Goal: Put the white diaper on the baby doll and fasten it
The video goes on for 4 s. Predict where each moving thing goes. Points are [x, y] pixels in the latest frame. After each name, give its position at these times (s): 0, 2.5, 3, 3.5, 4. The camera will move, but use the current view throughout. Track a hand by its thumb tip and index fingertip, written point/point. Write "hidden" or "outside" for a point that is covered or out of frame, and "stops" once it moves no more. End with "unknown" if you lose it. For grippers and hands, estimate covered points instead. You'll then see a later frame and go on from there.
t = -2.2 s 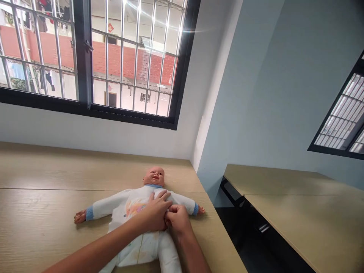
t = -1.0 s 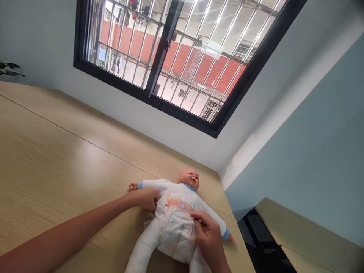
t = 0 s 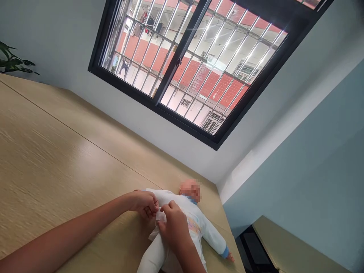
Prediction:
white diaper with colorful waistband: [181, 235] [186, 246] [180, 251] [184, 249] [182, 248]
left hand: [156, 213]/[155, 210] [180, 218]/[174, 218] [182, 226]/[178, 230] [181, 228]/[183, 225] [180, 228]/[181, 219]
right hand: [163, 222]/[160, 213] [172, 235]/[166, 227] [189, 232]/[186, 238] [199, 234]/[195, 231] [198, 233]/[196, 230]

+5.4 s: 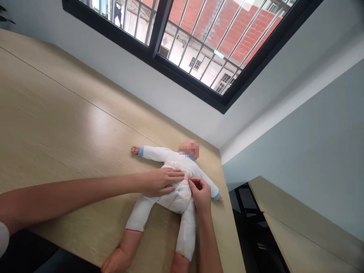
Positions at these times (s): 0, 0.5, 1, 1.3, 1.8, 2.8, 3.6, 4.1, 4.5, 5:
left hand: [174, 190]/[189, 181] [176, 184]/[186, 179] [151, 180]/[152, 176] [157, 179]/[160, 176] [169, 176]/[173, 179] [166, 174]/[172, 179] [160, 166]/[165, 166] [167, 170]/[161, 171] [167, 166]/[164, 166] [162, 174]/[166, 171]
right hand: [190, 180]/[190, 181] [190, 179]/[189, 182] [197, 179]/[197, 181] [197, 179]/[196, 181] [196, 180]/[196, 182] [191, 193]/[193, 194] [194, 187]/[195, 194] stops

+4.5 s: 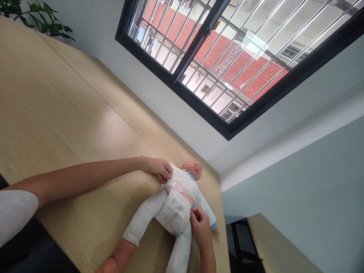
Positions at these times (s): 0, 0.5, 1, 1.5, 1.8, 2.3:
left hand: [171, 181]/[167, 181] [163, 189]/[167, 186] [167, 192]/[174, 193] [169, 190]/[173, 193] [165, 193]/[169, 191] [172, 205]/[182, 201]
right hand: [190, 210]/[191, 218] [190, 209]/[191, 217] [189, 209]/[192, 217] [188, 211]/[192, 217] [191, 214]/[193, 216] [196, 203]/[196, 216]

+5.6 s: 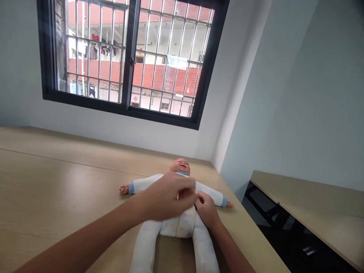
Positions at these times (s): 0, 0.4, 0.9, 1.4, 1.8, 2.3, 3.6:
white diaper with colorful waistband: [179, 220] [179, 213] [178, 213] [179, 214] [180, 213] [181, 209] [179, 210]
left hand: [186, 191]/[177, 196] [176, 189]/[165, 193] [176, 190]/[165, 194] [178, 195]/[171, 199] [177, 187]/[169, 198] [160, 184]/[166, 182] [173, 204]/[177, 185]
right hand: [193, 194]/[199, 204] [194, 194]/[200, 204] [191, 191]/[197, 203] [186, 194]/[194, 202] [186, 191]/[194, 201] [194, 192]/[199, 201] [195, 193]/[202, 204]

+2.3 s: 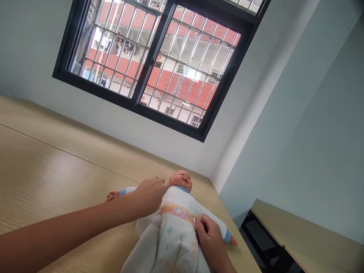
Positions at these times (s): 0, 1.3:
left hand: [158, 199]/[164, 198] [172, 234]/[177, 205]

